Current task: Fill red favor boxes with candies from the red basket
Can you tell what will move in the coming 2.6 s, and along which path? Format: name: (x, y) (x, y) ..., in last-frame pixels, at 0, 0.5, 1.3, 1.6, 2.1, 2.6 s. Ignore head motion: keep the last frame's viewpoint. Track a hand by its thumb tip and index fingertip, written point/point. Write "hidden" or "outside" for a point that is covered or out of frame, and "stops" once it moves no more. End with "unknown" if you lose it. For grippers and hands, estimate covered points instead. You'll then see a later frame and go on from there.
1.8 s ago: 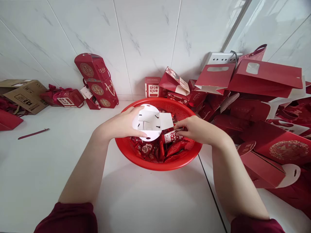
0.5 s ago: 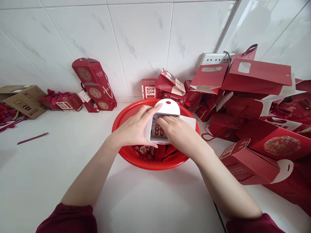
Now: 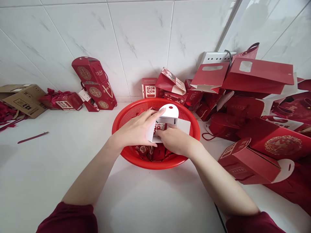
red favor box with white interior: (164, 124) (166, 124) (137, 100) (138, 100) (143, 105) (144, 107)
left hand: (157, 143)/(166, 109) (159, 138)/(168, 109) (144, 112)/(129, 93) (141, 111)/(130, 94) (144, 116)/(135, 98) (145, 118)/(137, 99)
right hand: (166, 138)/(163, 141) (165, 132)/(158, 132) (180, 112)/(176, 115) (179, 141)/(177, 147) (176, 129)/(164, 124) (177, 138)/(164, 135)

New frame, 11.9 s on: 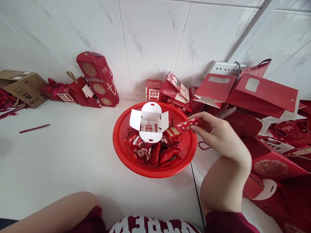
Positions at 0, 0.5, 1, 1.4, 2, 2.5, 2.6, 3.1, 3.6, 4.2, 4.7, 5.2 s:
red favor box with white interior: (150, 123) (150, 123) (150, 123) (150, 123) (150, 123) (150, 123) (150, 123) (148, 122) (152, 136) (151, 132) stops
white candy packet with red characters: (149, 127) (149, 127) (149, 127) hidden hidden hidden hidden (149, 128) (147, 126) (152, 138) (150, 137) (149, 138)
red candy packet with white dots: (189, 124) (169, 134) (157, 131) (154, 127) (157, 129) (158, 129) (157, 132) (165, 119) (164, 126) hidden hidden hidden
right hand: (192, 126)/(189, 121) (176, 130)/(175, 131) (163, 126)/(162, 128) (156, 128)/(157, 127) (153, 134)/(156, 140) (164, 131)/(159, 120) (166, 130)/(158, 127) (177, 123)/(171, 119) (180, 132)/(174, 130) (164, 132)/(158, 135) (151, 127)/(149, 132) (150, 130)/(147, 135)

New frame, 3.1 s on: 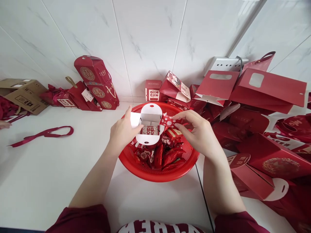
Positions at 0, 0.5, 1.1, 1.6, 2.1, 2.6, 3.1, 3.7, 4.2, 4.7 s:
red favor box with white interior: (150, 124) (155, 139) (154, 135) (153, 134) (152, 135) (144, 117) (145, 121) (147, 125) (147, 125) (141, 118)
white candy packet with red characters: (151, 130) (149, 129) (155, 140) (153, 139) (152, 140) (149, 120) (148, 125) (146, 130) (146, 130) (143, 121)
red candy packet with white dots: (168, 121) (166, 129) hidden hidden hidden (144, 115) (142, 119) (140, 123) (140, 123) (136, 117)
left hand: (142, 125)/(133, 111) (139, 127)/(133, 138) (146, 129)/(140, 131) (141, 132)/(136, 135) (144, 131)/(140, 136) (135, 111)/(132, 119) unknown
right hand: (180, 124)/(174, 120) (184, 134)/(178, 134) (166, 134)/(161, 137) (153, 129)/(151, 134) (152, 132)/(149, 137) (179, 126)/(177, 130) (180, 132)/(172, 131) (169, 136)/(168, 139) (171, 130)/(169, 134) (166, 140)/(165, 142)

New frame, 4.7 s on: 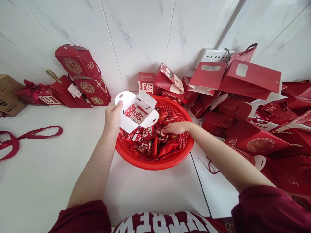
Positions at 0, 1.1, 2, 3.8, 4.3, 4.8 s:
red favor box with white interior: (137, 111) (138, 113) (137, 113) (146, 132) (147, 127) (148, 122)
white candy packet with red characters: (138, 115) (140, 118) (139, 117) (145, 136) (148, 130) (151, 126)
red candy packet with white dots: (130, 111) (131, 112) (131, 112) (140, 130) (140, 127) (141, 124)
small red candy with cream emblem: hidden (163, 136) (164, 117) (148, 131) (148, 134) hidden
left hand: (123, 100)/(125, 104) (125, 102)/(127, 107) (125, 102)/(127, 106) (142, 126)/(143, 126) unknown
right hand: (162, 132)/(161, 135) (167, 142)/(160, 138) (165, 115)/(162, 116) (150, 126)/(148, 130) (153, 131)/(148, 136) (174, 121)/(168, 117)

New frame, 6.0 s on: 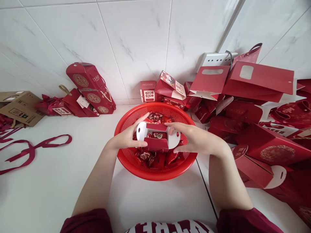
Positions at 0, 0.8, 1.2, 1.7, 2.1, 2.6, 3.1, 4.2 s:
red favor box with white interior: (157, 137) (156, 137) (155, 136) (150, 132) (150, 141) (153, 147) (155, 142) (151, 135)
white candy packet with red characters: (157, 135) hidden hidden (148, 130) (148, 138) (152, 142) (152, 142) (153, 140)
red candy packet with white dots: hidden hidden hidden (141, 124) (145, 131) (148, 131) (152, 131) hidden
small red candy with cream emblem: hidden hidden hidden (153, 124) (157, 135) (160, 140) (161, 139) hidden
left hand: (148, 145)/(148, 113) (148, 140)/(150, 116) (143, 131)/(146, 133) (134, 121)/(129, 133) (137, 126)/(130, 137) (144, 132)/(145, 136) (145, 137)/(148, 115) (143, 128)/(149, 131)
right hand: (174, 150)/(169, 136) (169, 146)/(158, 128) (167, 146)/(160, 139) (172, 129)/(168, 121) (162, 142)/(173, 139) (162, 143)/(171, 145) (165, 136)/(175, 142) (172, 140)/(166, 112)

